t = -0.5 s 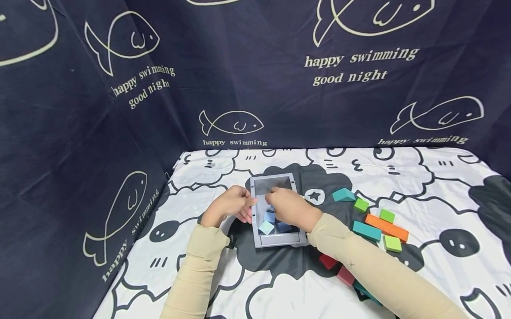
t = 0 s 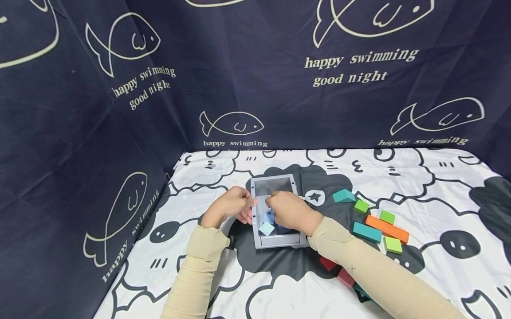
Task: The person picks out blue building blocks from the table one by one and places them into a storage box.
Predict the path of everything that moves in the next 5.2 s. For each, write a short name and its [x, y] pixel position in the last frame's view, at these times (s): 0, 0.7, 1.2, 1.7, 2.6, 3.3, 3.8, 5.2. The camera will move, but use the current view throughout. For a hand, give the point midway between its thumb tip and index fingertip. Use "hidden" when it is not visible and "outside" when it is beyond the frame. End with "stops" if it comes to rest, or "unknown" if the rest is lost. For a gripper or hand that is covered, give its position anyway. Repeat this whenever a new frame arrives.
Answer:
long light blue rectangular block: hidden hidden hidden hidden [340, 238] [337, 238] [336, 237] [324, 217]
right hand: [279, 211] [276, 213] [270, 213] [279, 210] [329, 210] [337, 235] [334, 235] [326, 215]

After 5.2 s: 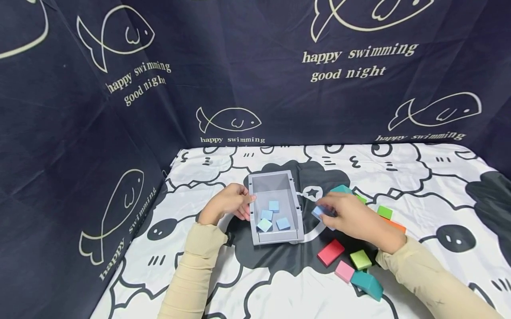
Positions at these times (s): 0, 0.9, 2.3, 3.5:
long light blue rectangular block: [322, 214] [285, 189] [260, 193] [261, 203]
right hand: [324, 211] [287, 187] [264, 192] [266, 205]

